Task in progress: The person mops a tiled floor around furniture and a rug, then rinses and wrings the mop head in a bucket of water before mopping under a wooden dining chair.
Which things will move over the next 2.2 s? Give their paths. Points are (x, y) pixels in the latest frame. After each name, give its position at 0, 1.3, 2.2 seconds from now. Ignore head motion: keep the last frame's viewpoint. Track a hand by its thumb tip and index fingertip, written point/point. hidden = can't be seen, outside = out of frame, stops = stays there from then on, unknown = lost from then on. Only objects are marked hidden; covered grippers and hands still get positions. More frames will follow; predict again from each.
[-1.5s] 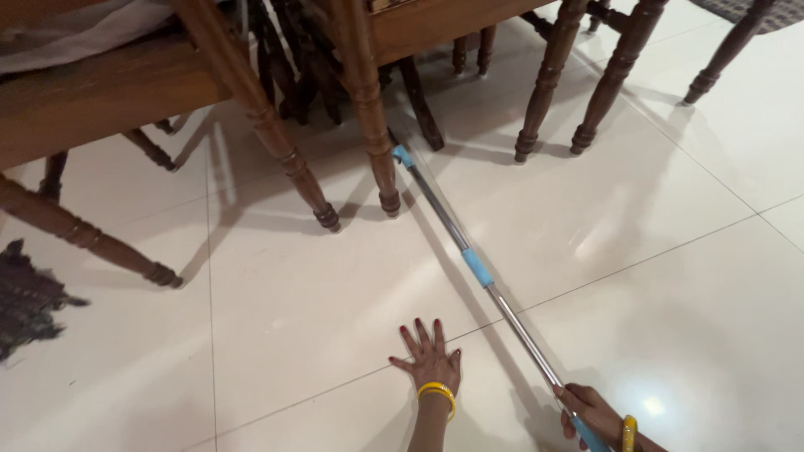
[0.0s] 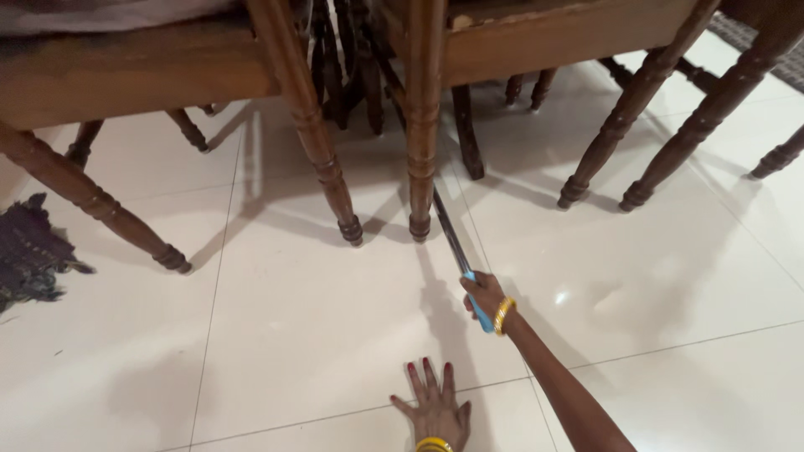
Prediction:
mop with steel and blue handle: (440, 211) (479, 221) (435, 204)
right hand: (462, 277)/(464, 286) (573, 366)/(576, 354) (469, 301)/(466, 298)

